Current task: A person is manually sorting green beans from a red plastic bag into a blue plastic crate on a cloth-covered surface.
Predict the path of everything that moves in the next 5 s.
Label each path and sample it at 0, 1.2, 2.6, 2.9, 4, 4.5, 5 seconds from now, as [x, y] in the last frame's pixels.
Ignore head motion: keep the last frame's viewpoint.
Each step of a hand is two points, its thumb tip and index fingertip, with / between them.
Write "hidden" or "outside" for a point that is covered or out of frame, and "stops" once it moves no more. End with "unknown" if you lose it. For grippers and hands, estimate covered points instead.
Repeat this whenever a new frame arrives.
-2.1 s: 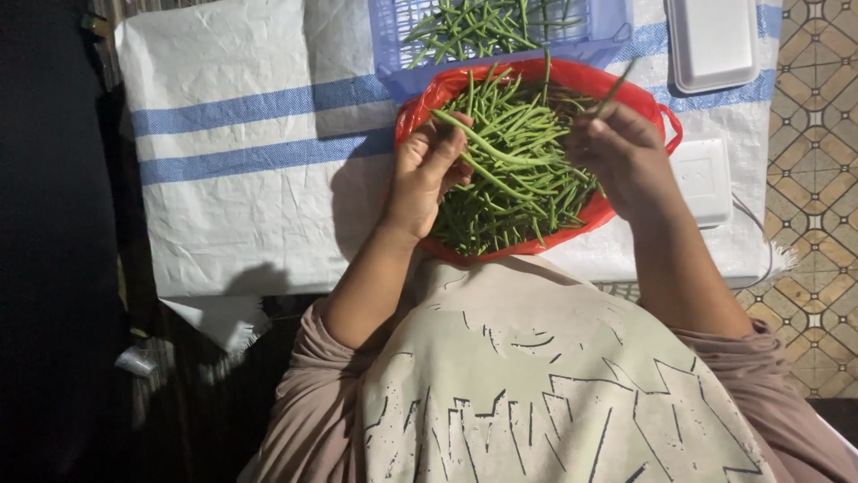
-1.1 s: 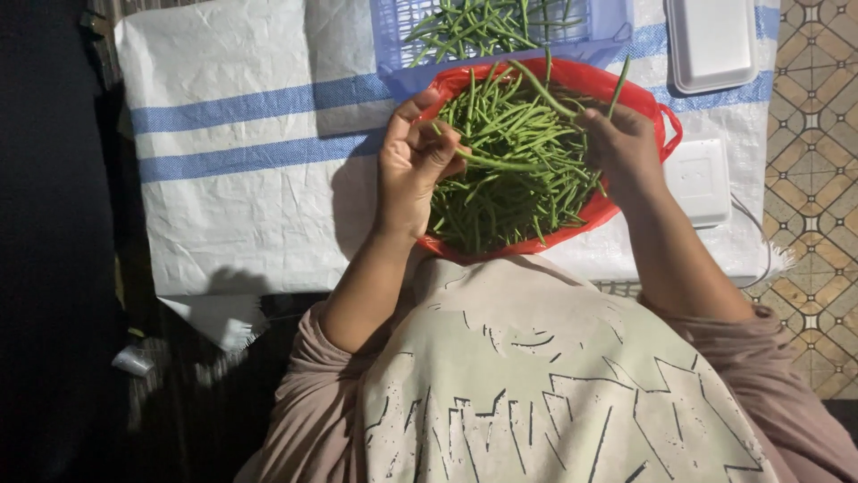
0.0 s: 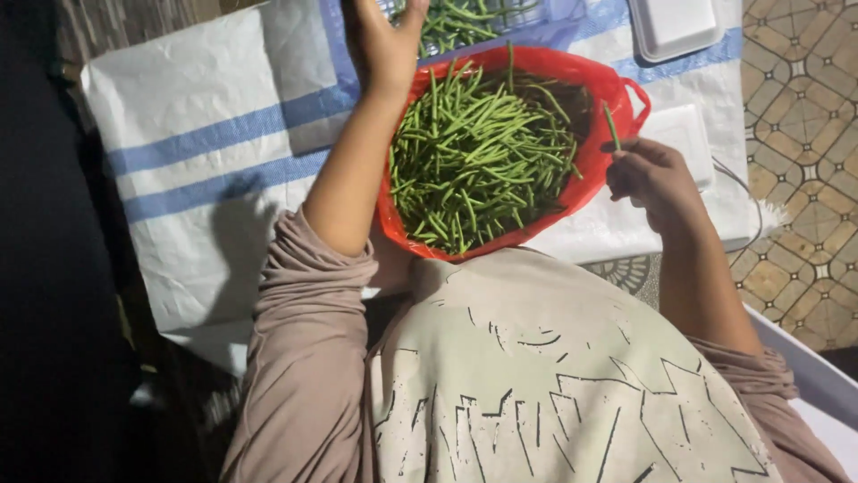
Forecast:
curved green bean: [613, 131] [437, 67] hidden hidden hidden hidden hidden
straight green bean: hidden hidden hidden hidden hidden [529, 89] [462, 100]
left hand: [431, 2]/outside [455, 100]/[452, 91] [474, 127]/[468, 121] [460, 102]/[458, 102] [446, 147]/[437, 136] [478, 156]/[484, 144] [433, 143]/[442, 165]
right hand: [618, 154]/[610, 155] [542, 155]/[539, 128] [627, 154]/[619, 142] [586, 148]/[578, 137] [522, 143]/[521, 129] [528, 99]/[516, 82] [548, 69]/[545, 42]

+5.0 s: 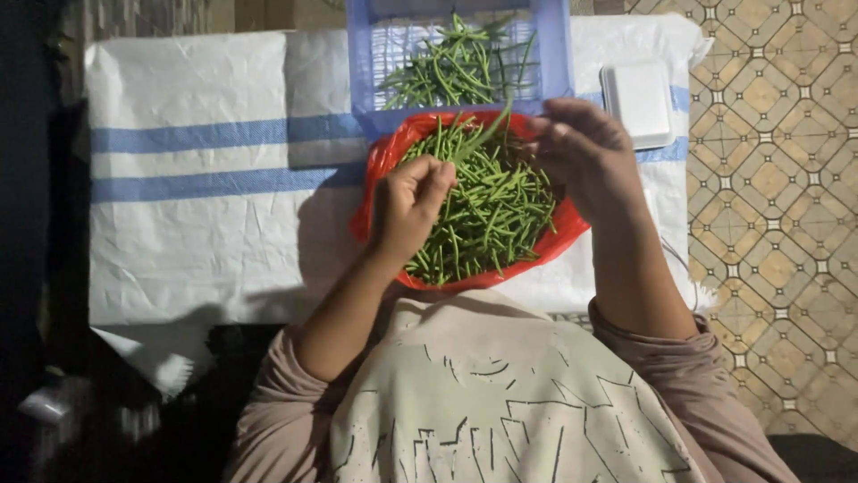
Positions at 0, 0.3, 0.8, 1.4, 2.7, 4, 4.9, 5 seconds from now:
straight green bean: [480, 138] [465, 148] [448, 198] hidden hidden hidden hidden hidden
slender green bean: hidden hidden hidden hidden hidden [541, 164] [440, 143] [448, 135]
left hand: [450, 169]/[452, 190] [440, 162]/[433, 178] [431, 206]/[422, 213] [467, 194]/[485, 214] [451, 183]/[451, 181] [443, 176]/[445, 171] [423, 175]/[419, 166] [431, 155]/[428, 146]
right hand: [551, 129]/[551, 108] [550, 162]/[544, 147] [515, 196]/[508, 184] [518, 166]/[515, 156] [633, 178]/[638, 164] [539, 168]/[543, 156] [535, 144]/[533, 143] [568, 172]/[559, 169]

